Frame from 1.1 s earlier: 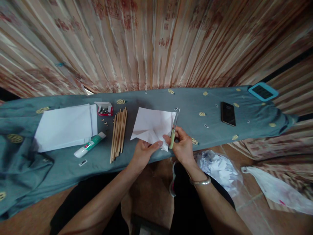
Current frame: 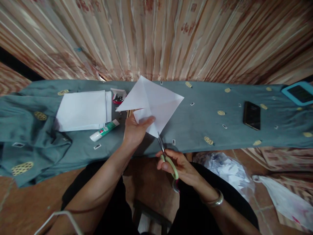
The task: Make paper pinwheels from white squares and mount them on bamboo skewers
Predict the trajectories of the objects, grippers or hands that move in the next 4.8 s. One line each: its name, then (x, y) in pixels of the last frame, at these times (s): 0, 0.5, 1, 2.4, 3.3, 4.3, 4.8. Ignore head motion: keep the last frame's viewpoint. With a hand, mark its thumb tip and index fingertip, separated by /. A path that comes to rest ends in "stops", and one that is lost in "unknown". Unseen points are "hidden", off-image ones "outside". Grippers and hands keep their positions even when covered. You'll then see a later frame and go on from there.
white paper square with diagonal slits: (150, 106) (155, 109) (156, 109) (159, 112) (162, 116) (163, 119) (151, 110)
green-handled scissors: (165, 155) (165, 152) (166, 151) (167, 149) (168, 148) (170, 147) (171, 152)
left hand: (155, 117)/(150, 114) (160, 120)/(154, 116) (157, 122)/(152, 116) (159, 125)/(155, 119) (161, 129)/(158, 124) (163, 131)/(159, 125) (153, 122)/(148, 116)
right hand: (159, 165)/(156, 160) (161, 159)/(156, 155) (161, 159)/(157, 155) (160, 157)/(159, 152) (162, 154)/(161, 153) (161, 155)/(160, 153) (166, 165)/(164, 156)

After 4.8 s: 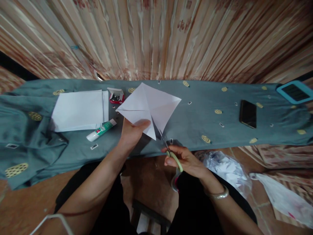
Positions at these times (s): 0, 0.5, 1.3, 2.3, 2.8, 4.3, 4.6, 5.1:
white paper square with diagonal slits: (149, 110) (166, 131) (165, 120) (152, 110) (151, 110) (157, 115) (158, 115) (159, 117)
green-handled scissors: (169, 151) (199, 127) (191, 126) (169, 149) (169, 150) (170, 147) stops
left hand: (151, 121)/(146, 115) (157, 141)/(156, 140) (163, 125)/(160, 119) (145, 113)/(141, 105) (145, 113)/(141, 104) (151, 118)/(148, 109) (151, 119)/(147, 110) (153, 119)/(151, 113)
right hand: (164, 164)/(162, 155) (196, 131)/(188, 126) (179, 129)/(180, 126) (168, 157)/(160, 155) (164, 159)/(161, 155) (164, 158)/(162, 153) (163, 157)/(162, 153) (162, 155)/(162, 154)

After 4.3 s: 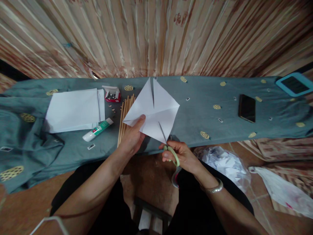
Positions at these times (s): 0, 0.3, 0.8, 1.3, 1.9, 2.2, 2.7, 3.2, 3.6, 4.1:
white paper square with diagonal slits: (154, 112) (154, 113) (156, 115) (157, 116) (149, 113) (166, 136) (165, 124) (145, 109) (149, 110) (152, 112)
green-handled scissors: (167, 145) (167, 145) (167, 144) (168, 144) (194, 137) (193, 128) (189, 124) (174, 144) (168, 149) (169, 148)
left hand: (148, 116)/(144, 107) (148, 116)/(143, 107) (149, 117)/(148, 111) (151, 118)/(148, 113) (143, 114)/(141, 110) (160, 132)/(157, 129) (167, 136)/(165, 133) (149, 119)/(145, 113) (155, 124)/(147, 116) (158, 124)/(149, 109)
right hand: (161, 156)/(160, 151) (161, 155)/(160, 151) (160, 153)/(160, 152) (159, 153)/(166, 155) (191, 144)/(182, 139) (180, 136)/(183, 128) (175, 128)/(179, 127) (174, 151)/(165, 151) (163, 159)/(161, 157) (164, 156)/(162, 157)

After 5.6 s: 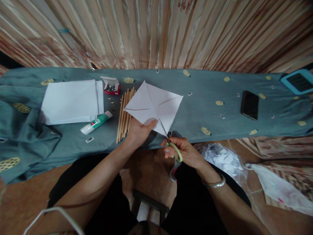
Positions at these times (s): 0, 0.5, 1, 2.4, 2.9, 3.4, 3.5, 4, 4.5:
white paper square with diagonal slits: (155, 107) (157, 110) (157, 110) (156, 111) (158, 111) (160, 116) (159, 116) stops
green-handled scissors: (169, 141) (169, 141) (169, 141) (171, 141) (205, 120) (198, 111) (195, 110) (193, 109) (192, 108)
left hand: (157, 121)/(153, 115) (158, 123)/(157, 117) (159, 124)/(157, 118) (159, 123)/(155, 118) (163, 118)/(157, 111) (157, 121)/(149, 106) (152, 119)/(138, 96) (161, 136)/(167, 125) (153, 139)/(160, 132)
right hand: (162, 150)/(162, 150) (161, 149)/(162, 148) (161, 148)/(162, 149) (164, 149)/(165, 150) (192, 126)/(202, 118) (193, 119)/(206, 107) (193, 119)/(206, 108) (196, 110)/(197, 111) (168, 111)/(166, 109)

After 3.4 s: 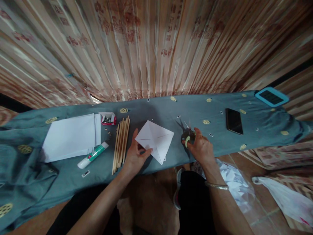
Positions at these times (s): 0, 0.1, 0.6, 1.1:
green-handled scissors: (188, 134) (185, 133) (183, 132) (180, 133)
left hand: (151, 148)/(144, 133) (146, 147)/(132, 127) (155, 163)/(160, 152) (149, 167)/(155, 159)
right hand: (185, 140)/(195, 129) (186, 140)/(195, 129) (186, 133)/(188, 133) (161, 137)/(159, 135)

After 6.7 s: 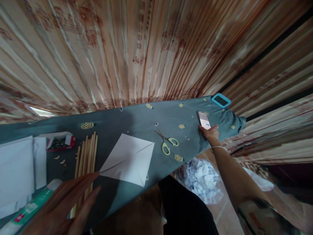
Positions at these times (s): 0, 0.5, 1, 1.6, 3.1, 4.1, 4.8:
green and white glue stick: (31, 208) (31, 208) (31, 208) (34, 211) (142, 149) (139, 152) (136, 154)
black smartphone: (204, 121) (211, 120) (211, 123) stops
right hand: (198, 127)/(212, 125) (203, 126)/(217, 121) (138, 177)/(127, 164) (132, 185)/(126, 169) (132, 156)/(134, 150) (130, 160)/(132, 152) (129, 161)/(128, 152)

